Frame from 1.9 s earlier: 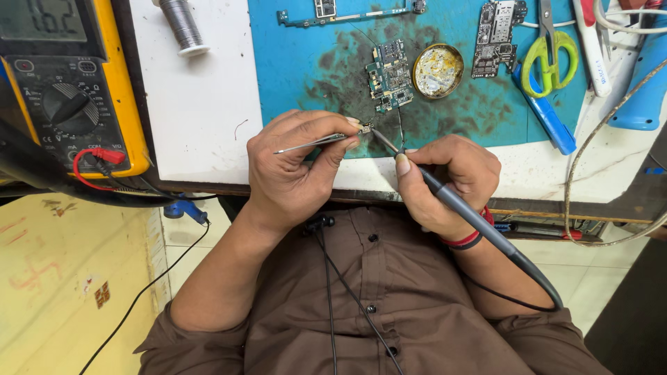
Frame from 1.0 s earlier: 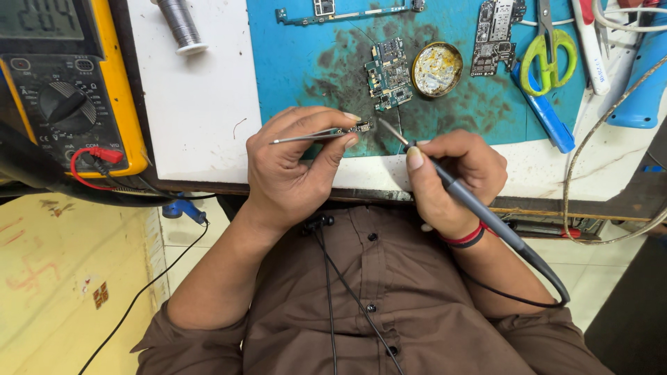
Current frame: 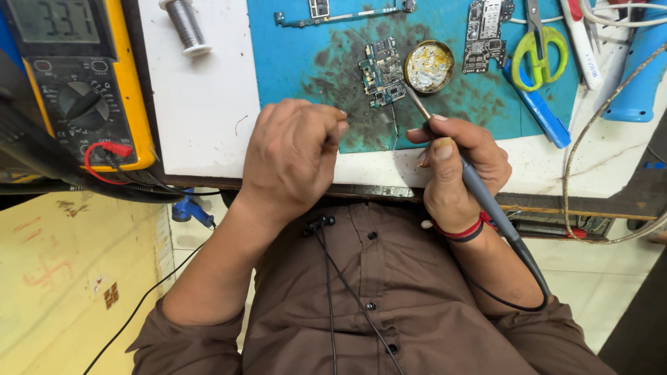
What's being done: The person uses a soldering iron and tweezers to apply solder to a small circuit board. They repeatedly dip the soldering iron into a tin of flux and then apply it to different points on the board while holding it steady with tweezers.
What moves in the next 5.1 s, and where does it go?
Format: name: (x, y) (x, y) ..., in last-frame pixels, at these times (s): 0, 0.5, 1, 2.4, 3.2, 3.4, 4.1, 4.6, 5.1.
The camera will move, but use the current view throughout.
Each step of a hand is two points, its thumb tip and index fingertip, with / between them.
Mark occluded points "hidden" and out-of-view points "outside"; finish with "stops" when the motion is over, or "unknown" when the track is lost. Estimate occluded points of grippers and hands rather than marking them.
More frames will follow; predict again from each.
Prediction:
grey soldering iron: (470, 178) (463, 178) (368, 151) (382, 161) (446, 178) (438, 180) (437, 196) stops
metal tweezers: (255, 99) (249, 108) (217, 158) (289, 140) (300, 146) (298, 148) (300, 150) stops
small narrow circuit board: (348, 123) (348, 123) (338, 112) (340, 129) (344, 119) stops
left hand: (341, 124)/(329, 130) (279, 120)/(287, 110) (261, 141)/(251, 127) (328, 128)/(321, 122) (338, 135)/(327, 131) (337, 134)/(326, 130) (340, 135)/(329, 131) stops
right hand: (441, 146)/(439, 123) (431, 144)/(429, 118) (342, 126)/(342, 83) (359, 131)/(350, 103) (410, 143)/(424, 124) (399, 145)/(412, 130) (391, 153)/(403, 148) (392, 153)/(405, 151) (388, 155)/(401, 153)

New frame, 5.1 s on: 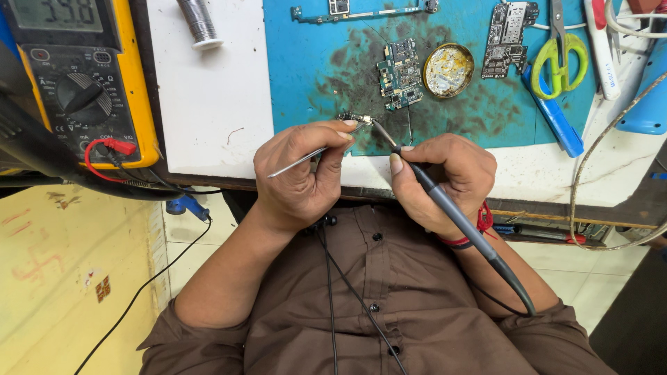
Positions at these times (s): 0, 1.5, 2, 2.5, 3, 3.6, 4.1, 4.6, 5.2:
metal tweezers: (311, 155) (301, 133) stops
left hand: (353, 139)/(340, 134) (343, 123)/(326, 119) stops

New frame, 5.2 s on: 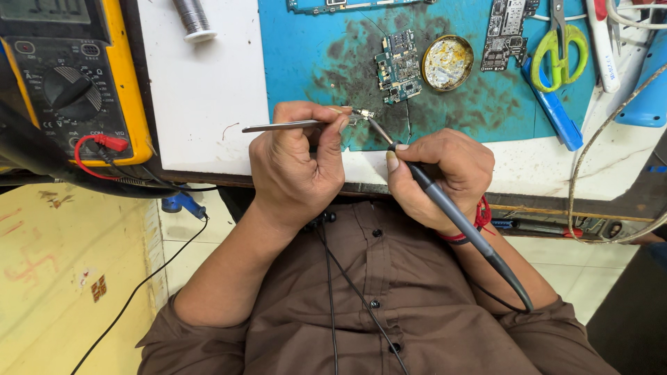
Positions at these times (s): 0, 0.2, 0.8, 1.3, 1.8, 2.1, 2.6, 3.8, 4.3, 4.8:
grey soldering iron: (440, 199) (440, 199) (446, 192) (416, 175) (443, 196) (442, 196) (442, 193) (441, 193) (451, 180) (388, 155)
metal tweezers: (298, 125) (298, 125) (283, 124) (294, 128) (303, 138) (303, 140) (304, 139) (302, 138) (292, 131) (247, 119)
left hand: (341, 115)/(324, 112) (341, 116)/(323, 111) (328, 118)/(309, 110) (334, 118)/(315, 111) (342, 124)/(325, 120) (343, 125)/(325, 122) (343, 123)/(327, 123) (342, 123)/(325, 121) (335, 121)/(318, 113) (281, 115)/(260, 108)
right hand: (393, 155)/(406, 153) (393, 154)/(406, 152) (400, 141)/(412, 133) (382, 151)/(406, 102) (393, 154)/(407, 150) (390, 152)/(405, 148) (391, 153)/(403, 146) (388, 152)/(400, 144) (412, 131)/(418, 110) (365, 123)/(361, 92)

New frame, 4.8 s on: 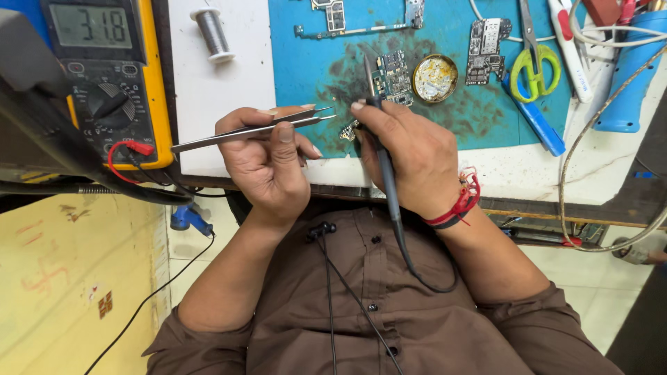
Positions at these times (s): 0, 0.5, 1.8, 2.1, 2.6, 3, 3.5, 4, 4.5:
grey soldering iron: (385, 162) (403, 163) (374, 154) (375, 151) (448, 190) (429, 191) (427, 191) (430, 189) (437, 184)
metal tweezers: (256, 130) (262, 131) (238, 136) (243, 131) (269, 138) (280, 144) (281, 143) (281, 141) (280, 137)
small narrow circuit board: (350, 130) (353, 126) (349, 113) stops
left hand: (286, 126)/(268, 121) (299, 126)/(280, 122) (258, 130)/(241, 127) (273, 126)/(252, 122) (311, 128)/(296, 123) (322, 132)/(305, 128) (323, 131)/(306, 126) stops
right hand: (363, 134)/(358, 105) (381, 126)/(380, 108) (344, 126)/(357, 97) (352, 132)/(351, 98) (395, 148)/(407, 139) (378, 161)/(389, 152) (376, 160)/(386, 150) (378, 156)/(386, 146) (383, 151)/(393, 143)

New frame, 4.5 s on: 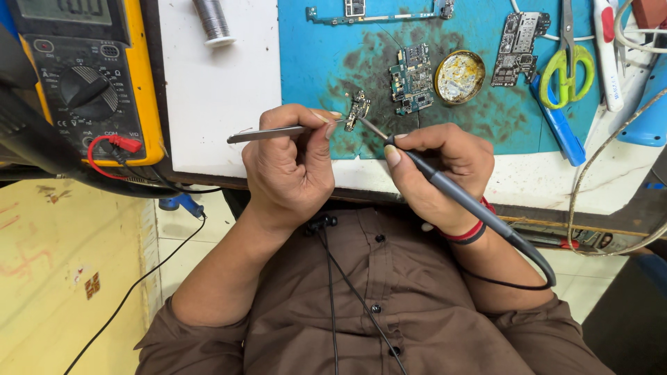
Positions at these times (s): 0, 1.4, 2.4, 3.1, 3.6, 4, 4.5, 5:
right hand: (393, 149)/(404, 141) (386, 157)/(394, 149) stops

